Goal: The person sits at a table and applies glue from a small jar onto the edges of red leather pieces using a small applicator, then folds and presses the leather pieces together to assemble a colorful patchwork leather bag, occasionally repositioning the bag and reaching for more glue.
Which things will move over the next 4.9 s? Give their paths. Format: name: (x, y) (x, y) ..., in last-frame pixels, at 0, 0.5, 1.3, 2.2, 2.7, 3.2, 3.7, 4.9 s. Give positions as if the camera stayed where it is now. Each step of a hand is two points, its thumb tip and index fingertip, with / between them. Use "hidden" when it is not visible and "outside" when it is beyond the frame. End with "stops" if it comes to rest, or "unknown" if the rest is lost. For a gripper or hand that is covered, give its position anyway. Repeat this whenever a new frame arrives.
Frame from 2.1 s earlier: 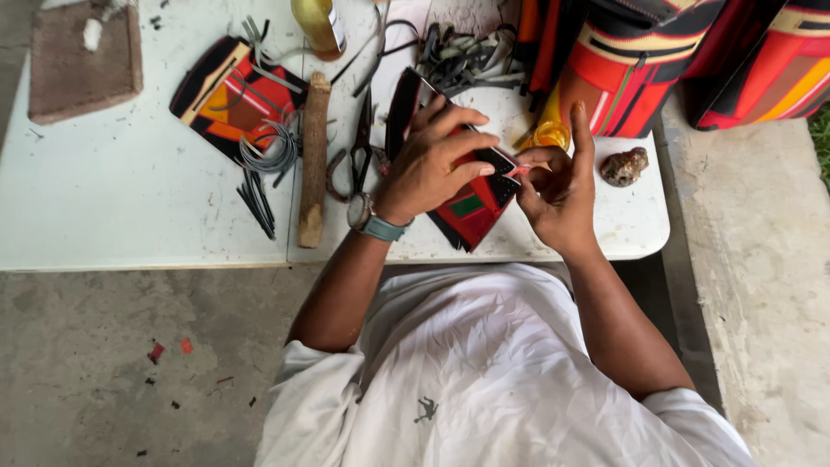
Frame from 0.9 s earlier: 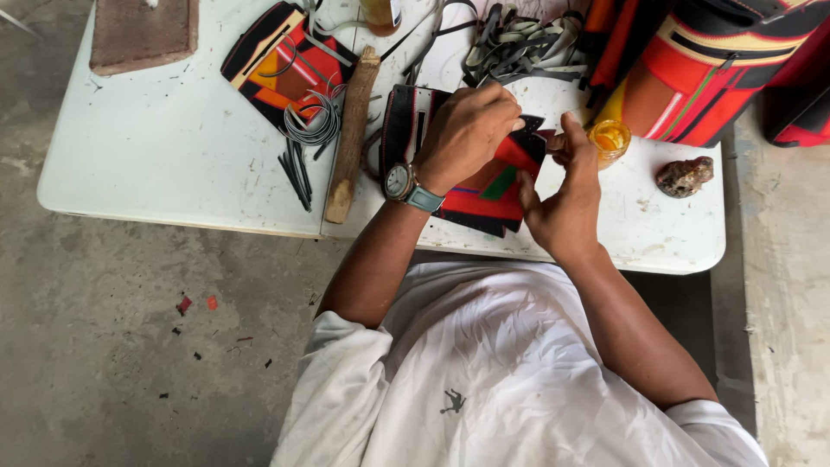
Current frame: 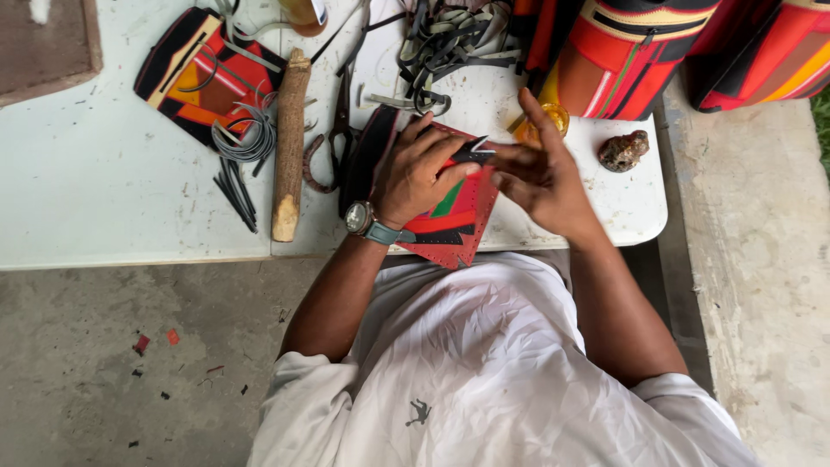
left hand: (473, 165)/(463, 133) (463, 163)/(450, 144) (464, 163)/(453, 145) (463, 159)/(450, 150) (464, 152)/(447, 145) (468, 158)/(461, 146) stops
right hand: (504, 171)/(536, 95) (549, 159)/(553, 104) (553, 141)/(529, 120) (561, 161)/(543, 129) (555, 205)/(553, 134) (503, 210)/(501, 129) (505, 186)/(488, 151) (526, 170)/(516, 121)

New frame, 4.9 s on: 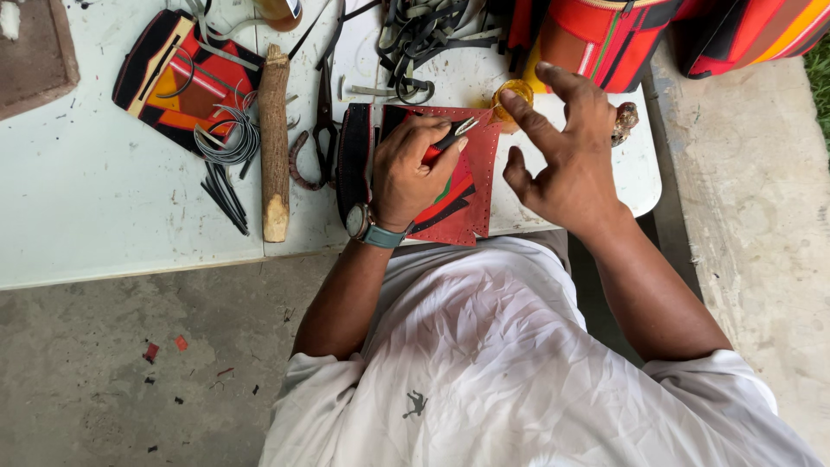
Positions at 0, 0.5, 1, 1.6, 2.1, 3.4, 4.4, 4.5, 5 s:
red and black patchwork leather bag piece with punched edges: (418, 174) (417, 174) (399, 144) (395, 152) (392, 157) (396, 167) stops
left hand: (460, 140)/(444, 131) (449, 131)/(430, 121) (365, 87)/(320, 68) (453, 155)/(431, 128) (449, 148)/(434, 139) (448, 154)/(437, 134) (454, 143)/(440, 136) stops
right hand: (513, 153)/(499, 103) (498, 172)/(477, 132) (455, 161)/(484, 88) (526, 125)/(529, 84) (526, 124)/(528, 99) (500, 153)/(502, 112) (491, 185)/(481, 125) (488, 190)/(471, 141) (487, 178)/(474, 140)

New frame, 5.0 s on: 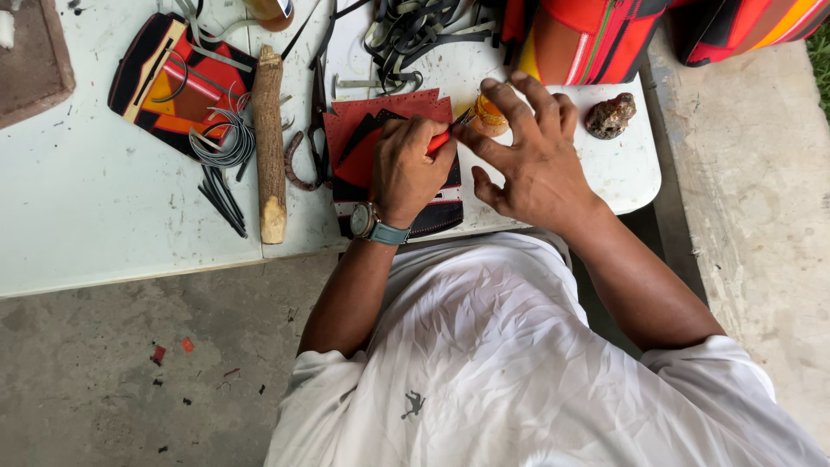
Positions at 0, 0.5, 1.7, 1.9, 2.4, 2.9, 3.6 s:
red and black patchwork leather bag piece with punched edges: (394, 162) (395, 162) (401, 156) (405, 156) (418, 147) (416, 142) (419, 152)
left hand: (453, 138)/(440, 130) (454, 139)/(437, 134) (337, 92)/(333, 93) (333, 82)/(343, 83) (282, 52)/(289, 63) (460, 128)/(441, 85) (444, 122)/(441, 101)
right hand: (483, 174)/(469, 136) (496, 163)/(483, 120) (520, 153)/(590, 29) (498, 153)/(566, 4) (478, 118)/(517, 20) (467, 123)/(509, 28) (484, 146)/(484, 64)

